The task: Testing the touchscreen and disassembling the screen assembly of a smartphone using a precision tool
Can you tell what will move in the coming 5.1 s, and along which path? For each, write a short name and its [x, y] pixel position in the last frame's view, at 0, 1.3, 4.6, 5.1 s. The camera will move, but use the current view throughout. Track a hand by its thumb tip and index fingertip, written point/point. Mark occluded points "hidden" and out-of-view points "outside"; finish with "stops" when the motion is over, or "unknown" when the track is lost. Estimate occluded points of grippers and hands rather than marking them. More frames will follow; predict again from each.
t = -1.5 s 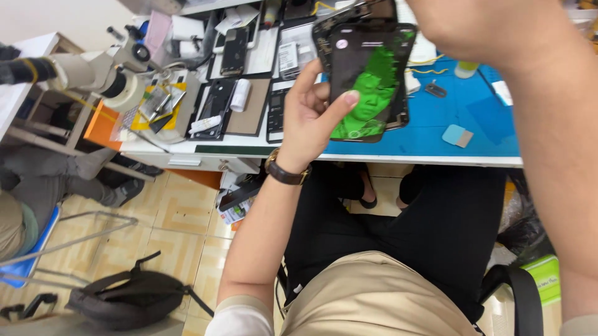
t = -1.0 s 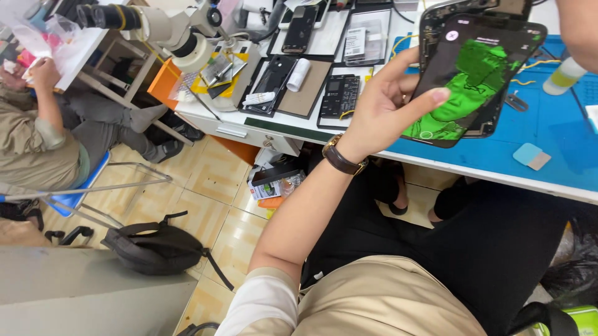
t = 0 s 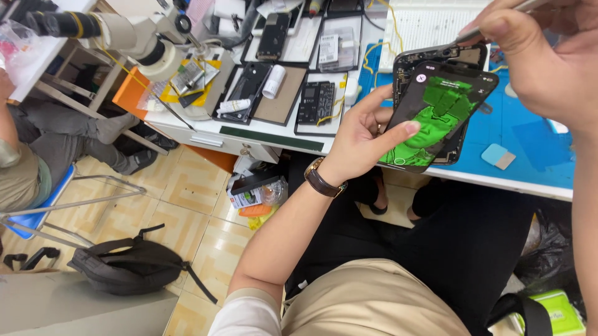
opened smartphone with loose screen: [439, 109] [412, 190] stops
thin metal precision tool: [500, 21] [444, 181] [453, 194] [457, 199]
left hand: [413, 128]/[408, 92] [394, 199]/[394, 189] stops
right hand: [485, 7]/[478, 31] [447, 172]/[439, 185] [461, 187]/[451, 197] [461, 192]/[452, 198]

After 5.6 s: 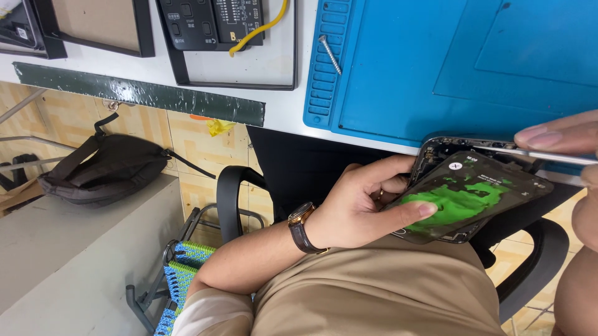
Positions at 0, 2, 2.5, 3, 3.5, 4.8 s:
opened smartphone with loose screen: [470, 190] [467, 192] [468, 190] [574, 151] hidden hidden
thin metal precision tool: [551, 156] [546, 159] [547, 161] outside outside [529, 49]
left hand: [428, 207]/[433, 175] [428, 209]/[432, 180] [427, 208]/[431, 177] [440, 208]/[444, 141] unknown
right hand: [568, 177]/[535, 140] [568, 161]/[527, 143] [575, 182]/[533, 146] outside outside unknown

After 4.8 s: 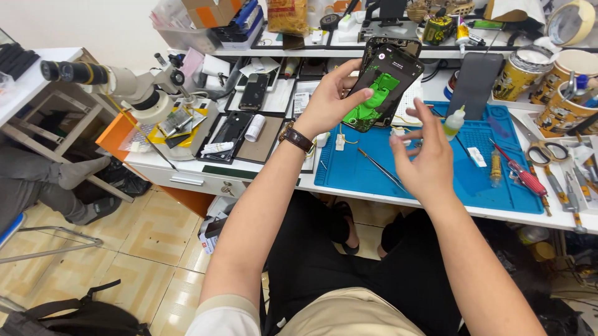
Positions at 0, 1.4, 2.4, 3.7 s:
opened smartphone with loose screen: [385, 84] [392, 94] [377, 121] [331, 48]
left hand: [373, 90]/[372, 63] [379, 104]/[373, 73] [369, 123]/[361, 97] [300, 69]/outside
right hand: [393, 138]/[413, 103] [386, 147]/[413, 102] [384, 159]/[402, 123] [380, 281]/[374, 276]

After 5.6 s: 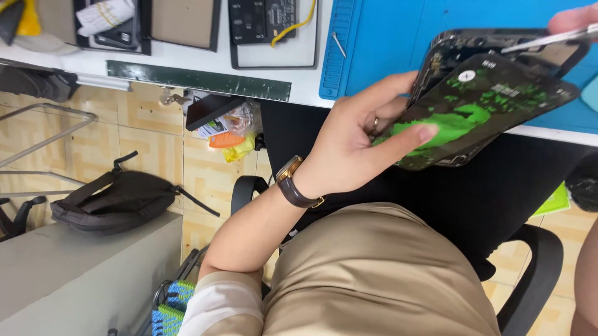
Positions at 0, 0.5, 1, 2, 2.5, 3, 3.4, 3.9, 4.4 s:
opened smartphone with loose screen: [481, 101] outside hidden hidden hidden outside outside [460, 129] [441, 135]
thin metal precision tool: hidden hidden hidden hidden hidden hidden hidden [542, 44] [492, 62]
left hand: [430, 129]/[433, 78] outside unknown

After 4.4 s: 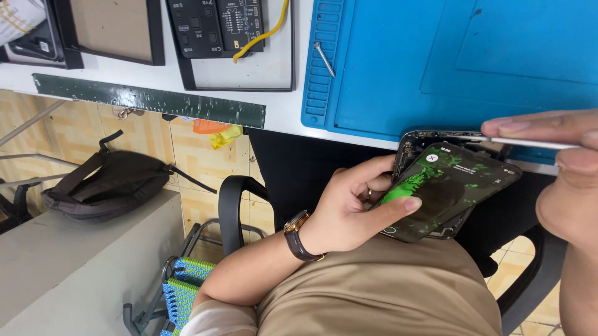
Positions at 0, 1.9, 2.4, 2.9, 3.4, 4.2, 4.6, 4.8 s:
opened smartphone with loose screen: [448, 185] [481, 217] hidden hidden hidden [510, 276] [480, 266] [467, 255]
thin metal precision tool: [533, 143] outside outside hidden outside outside stops
left hand: [415, 202]/[420, 166] [415, 245]/[408, 220] unknown
right hand: [573, 137]/[505, 138] outside outside outside outside [464, 306]/outside [480, 311]/[578, 273] [462, 290]/[549, 256]

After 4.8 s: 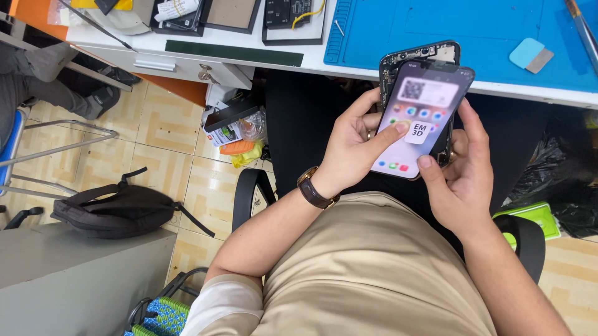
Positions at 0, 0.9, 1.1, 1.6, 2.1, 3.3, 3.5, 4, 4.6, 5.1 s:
opened smartphone with loose screen: [420, 112] [409, 129] [405, 132] [409, 132] [416, 131] [411, 126] [409, 126] [405, 132] [410, 149] [409, 151]
left hand: [404, 126]/[400, 91] [398, 142]/[391, 113] [392, 145]/[388, 117] [394, 146]/[392, 113] [399, 143]/[398, 107] [396, 140]/[394, 111] [395, 141]/[392, 110] [395, 144]/[390, 118] [401, 159]/[397, 134] [378, 139]/[392, 132]
right hand: [426, 155]/[465, 105] [435, 158]/[447, 118] [428, 162]/[440, 122] [431, 164]/[448, 122] [439, 162]/[457, 120] [398, 177]/[449, 116] [410, 170]/[446, 115] [416, 155]/[442, 114] [419, 152]/[446, 111] [420, 152]/[426, 130]

